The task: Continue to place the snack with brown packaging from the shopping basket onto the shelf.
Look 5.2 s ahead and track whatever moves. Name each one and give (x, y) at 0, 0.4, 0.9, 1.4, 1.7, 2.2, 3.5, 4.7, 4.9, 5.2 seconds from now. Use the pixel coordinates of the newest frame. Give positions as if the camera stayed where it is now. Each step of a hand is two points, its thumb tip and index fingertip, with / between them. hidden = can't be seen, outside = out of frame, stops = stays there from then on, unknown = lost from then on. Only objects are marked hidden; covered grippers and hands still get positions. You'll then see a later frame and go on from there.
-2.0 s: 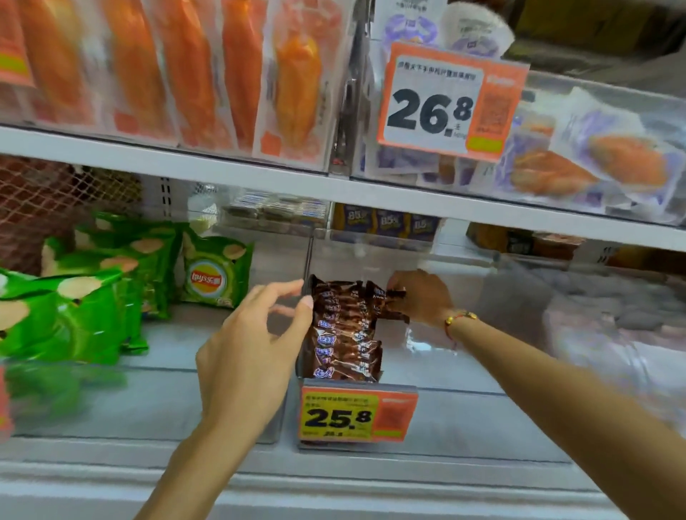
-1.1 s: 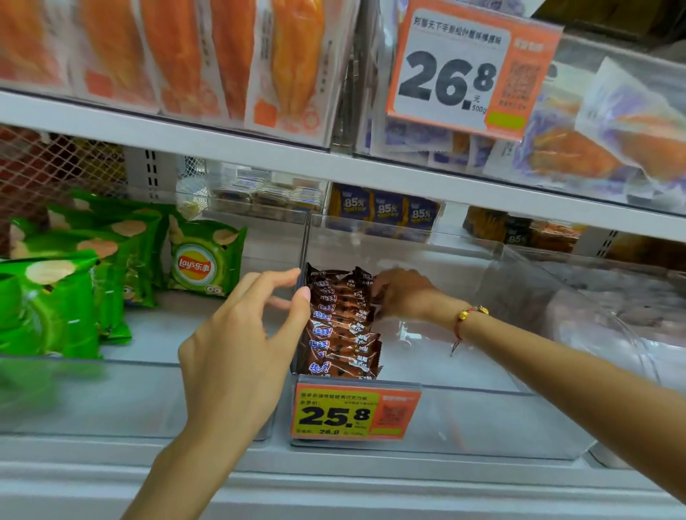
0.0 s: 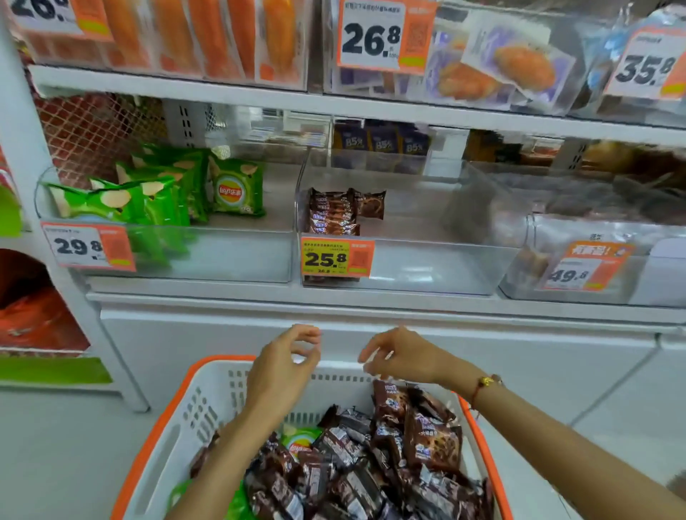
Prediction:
brown cookie packet: hidden (338, 458) (340, 459) (349, 366) (354, 343) (399, 203) (364, 207) (372, 213) stops
left hand: (321, 349)/(326, 337) (318, 485)/(325, 450) (334, 474)/(344, 438) (337, 370)/(340, 361) (348, 336)/(348, 330) (309, 193)/(301, 167) (306, 198)/(304, 176) (316, 390)/(327, 375) (318, 461)/(324, 437) (311, 474)/(321, 452)
right hand: (364, 369)/(361, 367) (352, 487)/(357, 456) (346, 451)/(352, 445) (347, 365)/(348, 361) (355, 350)/(347, 305) (391, 197)/(399, 189) (365, 205)/(359, 192) (357, 415)/(350, 414) (360, 451)/(348, 425) (348, 459)/(349, 430)

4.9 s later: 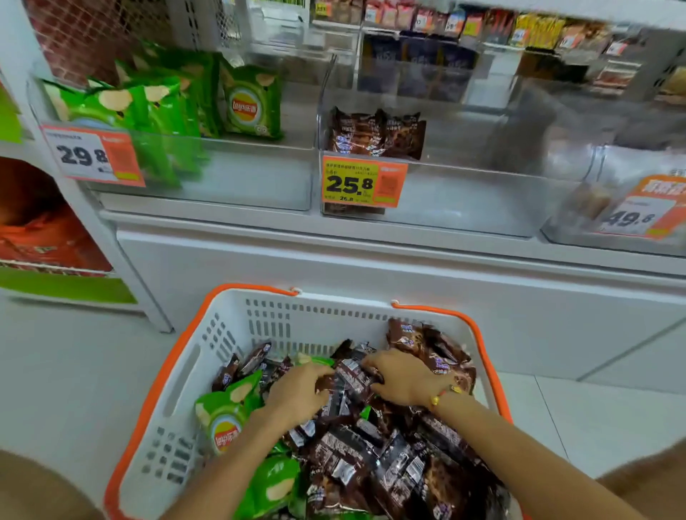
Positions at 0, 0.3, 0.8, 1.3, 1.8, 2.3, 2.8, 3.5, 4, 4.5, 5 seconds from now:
brown cookie packet: (354, 378) (350, 379) (340, 331) (341, 243) (394, 112) (413, 126) (400, 133) stops
left hand: (331, 387)/(337, 366) (324, 397)/(334, 380) (315, 301)/(325, 336) (326, 255)/(332, 251) (374, 163)/(365, 134) (325, 107)/(324, 81) (324, 110)/(325, 82) (323, 111)/(323, 82) (324, 128)/(312, 91) (333, 374)/(334, 352) (321, 399)/(329, 368)
right hand: (372, 382)/(361, 358) (359, 387)/(362, 363) (346, 345)/(347, 327) (362, 248)/(380, 231) (395, 129)/(412, 122) (414, 133)/(419, 114) (406, 142)/(404, 112) (403, 136)/(405, 110) (392, 185)/(384, 180) (385, 360)/(376, 353) (377, 419)/(374, 414)

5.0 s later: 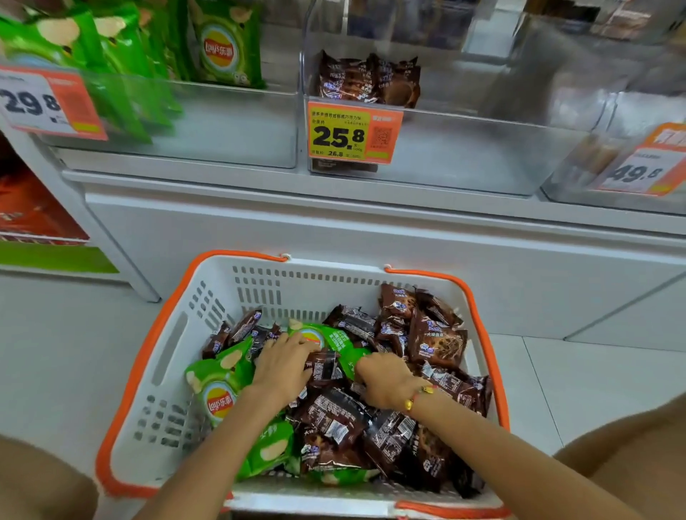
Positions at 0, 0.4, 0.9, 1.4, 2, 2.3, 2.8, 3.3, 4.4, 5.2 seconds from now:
brown cookie packet: hidden (353, 315) (330, 275) (375, 158) (403, 88) stops
brown cookie packet: (333, 416) (333, 416) (333, 416) hidden hidden hidden hidden hidden (334, 412) (333, 257)
left hand: (314, 364)/(321, 334) (322, 291)/(330, 313) (324, 268)/(316, 269) (335, 125)/(349, 126) (314, 72)/(306, 15) (317, 76)/(308, 17) (318, 74)/(307, 19) (320, 72)/(296, 18) (337, 398)/(340, 382) (342, 267)/(339, 248)
right hand: (369, 381)/(366, 376) (357, 311)/(359, 308) (341, 276)/(332, 259) (369, 155)/(369, 141) (390, 92)/(397, 77) (396, 102)/(395, 77) (393, 100)/(387, 71) (395, 120)/(389, 109) (354, 385)/(379, 386) (361, 228)/(355, 249)

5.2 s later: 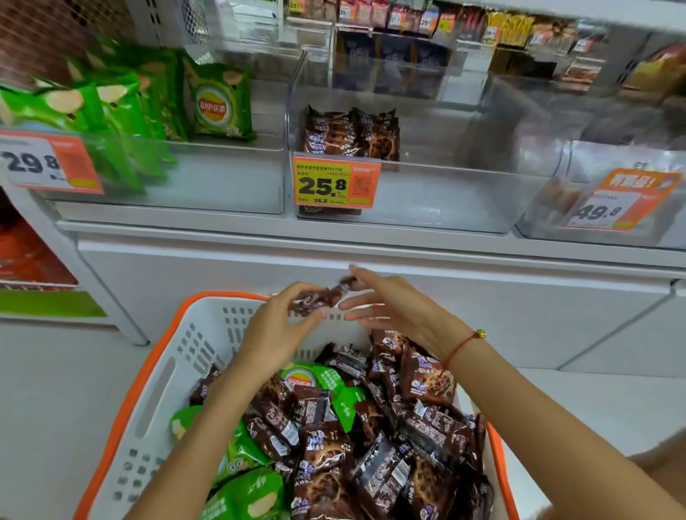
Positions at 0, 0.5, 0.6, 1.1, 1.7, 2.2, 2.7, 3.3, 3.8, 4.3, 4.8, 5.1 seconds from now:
brown cookie packet: (320, 298) (349, 256) (353, 240) (407, 117) (380, 144) (378, 146) (382, 149) (382, 149) (382, 149) (382, 149) (382, 149) hidden
brown cookie packet: (428, 376) (428, 376) (428, 376) (428, 376) (428, 376) (428, 376) (428, 376) (428, 376) (411, 371) (366, 308) (362, 263) (387, 151)
left hand: (329, 307)/(326, 288) (340, 253)/(343, 250) (348, 236)/(341, 215) (299, 116)/(285, 85) (292, 122)/(290, 91) (291, 122)/(289, 91) (288, 127)/(286, 96) (335, 407)/(332, 382) (327, 405)/(332, 378) (362, 325)/(358, 310) (356, 262)/(356, 252) (333, 147)/(330, 141)
right hand: (346, 269)/(342, 289) (347, 238)/(359, 191) (354, 219)/(342, 169) (401, 113)/(399, 91) (374, 147)/(374, 126) (372, 151)/(368, 133) (405, 160)/(395, 146) (402, 389)/(404, 345) (407, 363)/(419, 351) (370, 285)/(371, 302) (362, 259)/(361, 247) (386, 145)/(391, 121)

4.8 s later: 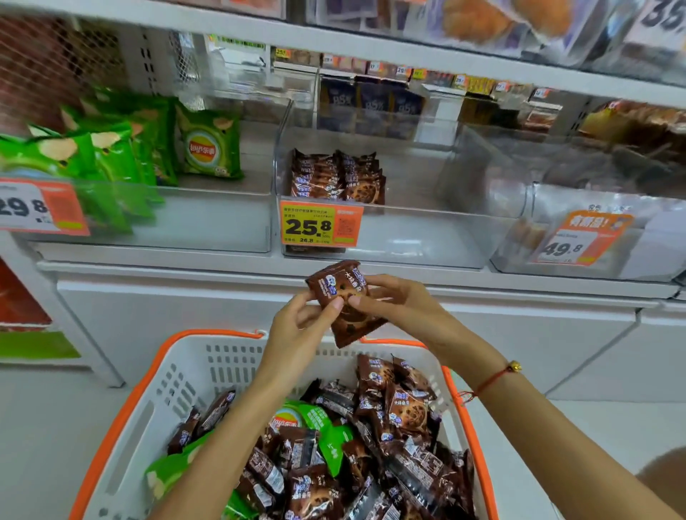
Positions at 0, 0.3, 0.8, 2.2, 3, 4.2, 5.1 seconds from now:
brown cookie packet: (347, 302) (369, 201) (368, 197) (365, 200) (365, 200) hidden hidden
brown cookie packet: (408, 413) (408, 413) hidden hidden (396, 402) (372, 208) (369, 208)
left hand: (341, 300)/(341, 290) (319, 194)/(316, 189) (285, 187)/(275, 147) (287, 194)/(273, 153) (373, 374)/(358, 373) (343, 200)/(350, 193) (306, 209)/(274, 147)
right hand: (348, 297)/(346, 285) (368, 192)/(372, 170) (360, 203)/(359, 185) (387, 189)/(381, 176) (411, 413)/(392, 376) (372, 213)/(366, 193) (360, 202)/(359, 185)

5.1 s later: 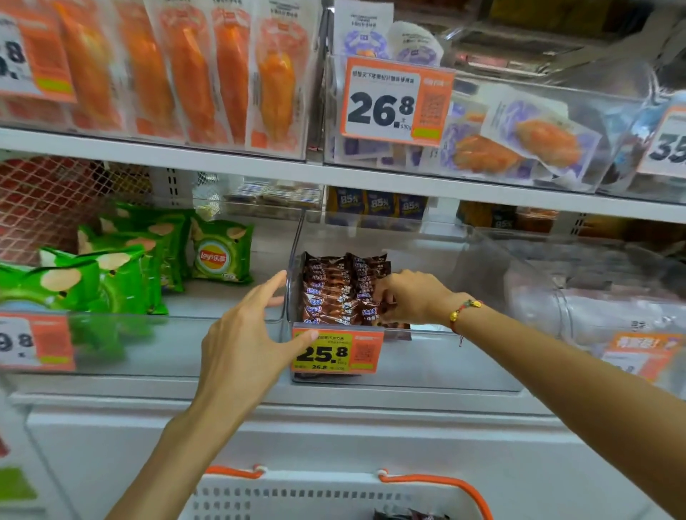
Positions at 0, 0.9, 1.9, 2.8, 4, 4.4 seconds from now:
brown cookie packet: hidden hidden outside outside (411, 277) (385, 310)
left hand: (320, 334)/(288, 268) (318, 337)/(284, 272) outside outside (301, 299)/(286, 266) (302, 309)/(292, 269)
right hand: (376, 311)/(373, 292) (391, 300)/(386, 276) outside outside (412, 277)/(409, 262) (380, 313)/(381, 290)

